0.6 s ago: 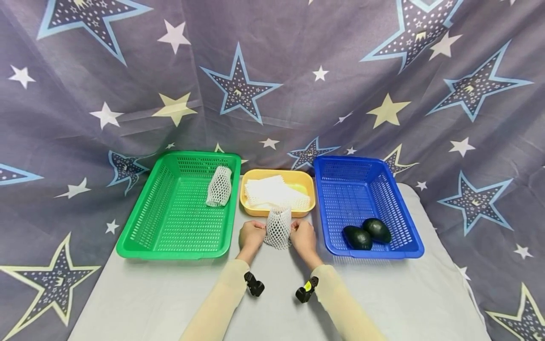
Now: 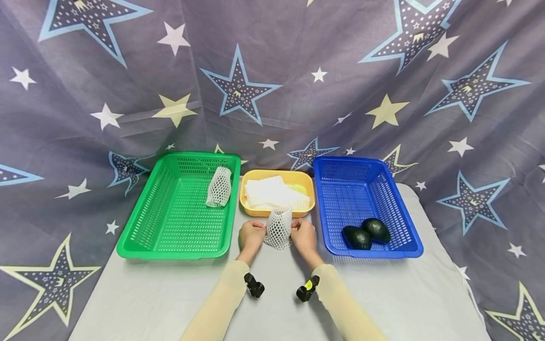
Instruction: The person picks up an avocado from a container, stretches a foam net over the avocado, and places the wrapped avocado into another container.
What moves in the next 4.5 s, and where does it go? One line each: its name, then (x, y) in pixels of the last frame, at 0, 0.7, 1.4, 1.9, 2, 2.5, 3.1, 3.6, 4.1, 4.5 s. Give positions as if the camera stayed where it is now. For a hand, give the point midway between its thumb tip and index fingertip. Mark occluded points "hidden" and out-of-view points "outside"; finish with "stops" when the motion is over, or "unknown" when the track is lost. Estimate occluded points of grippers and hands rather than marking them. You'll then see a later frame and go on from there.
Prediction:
avocado in white foam net: (278, 231) (278, 230) (278, 225) (277, 225) (275, 226) (272, 227) (270, 226) (272, 224) (273, 218) (274, 207)
left hand: (259, 226) (262, 226) (260, 222) (267, 225) (268, 226) (265, 224) (264, 223) (263, 221) (263, 217) (264, 207)
right hand: (287, 229) (283, 229) (281, 225) (280, 225) (279, 226) (278, 229) (276, 228) (276, 229) (276, 225) (278, 214)

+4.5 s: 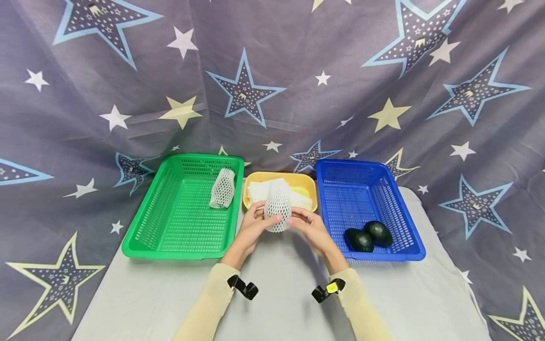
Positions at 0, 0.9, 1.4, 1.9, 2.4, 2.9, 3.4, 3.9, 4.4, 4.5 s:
avocado in white foam net: (278, 208) (258, 180) (235, 181) (217, 181) (202, 175) (197, 178) (201, 186) stops
left hand: (268, 208) (250, 186) (227, 182) (209, 179) (194, 176) (189, 179) (195, 187) (197, 188) (191, 191) (191, 191)
right hand: (281, 215) (263, 193) (246, 195) (233, 208) (230, 214) stops

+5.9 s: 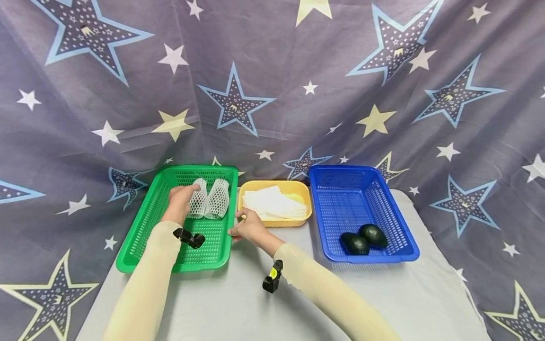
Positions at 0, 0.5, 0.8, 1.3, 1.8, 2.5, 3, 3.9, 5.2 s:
left hand: (190, 187) (236, 173) (271, 189) (307, 217) (311, 219) stops
right hand: (225, 224) (245, 213) (283, 192) (324, 197) (336, 216) (348, 221) (356, 223) (359, 232) (357, 234)

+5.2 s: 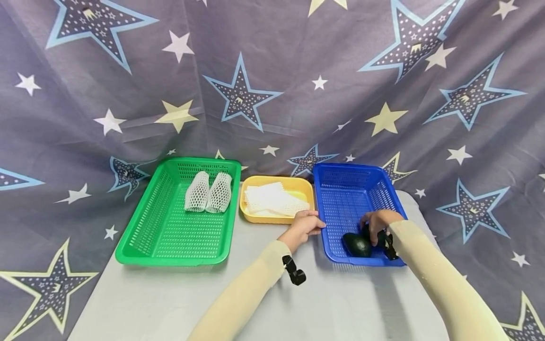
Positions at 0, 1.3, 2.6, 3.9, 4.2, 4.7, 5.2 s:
dark green avocado: (373, 233) (354, 195) (307, 201) (287, 220) (285, 226) (283, 231) (280, 235)
left hand: (315, 220) (316, 219) (291, 197) (274, 214) (272, 221) (270, 225) (269, 228)
right hand: (360, 235) (343, 191) (300, 197) (285, 216) (283, 222) (280, 227) (278, 232)

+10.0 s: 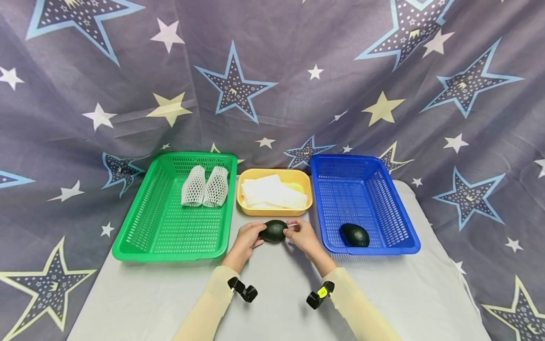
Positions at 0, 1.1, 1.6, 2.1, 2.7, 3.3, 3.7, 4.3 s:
left hand: (259, 224) (258, 223) (258, 223) (258, 223) (258, 221) (258, 220) (254, 218) (257, 204)
right hand: (278, 227) (287, 184) (292, 195) (290, 194) (286, 187) (289, 184) (293, 187) (289, 202)

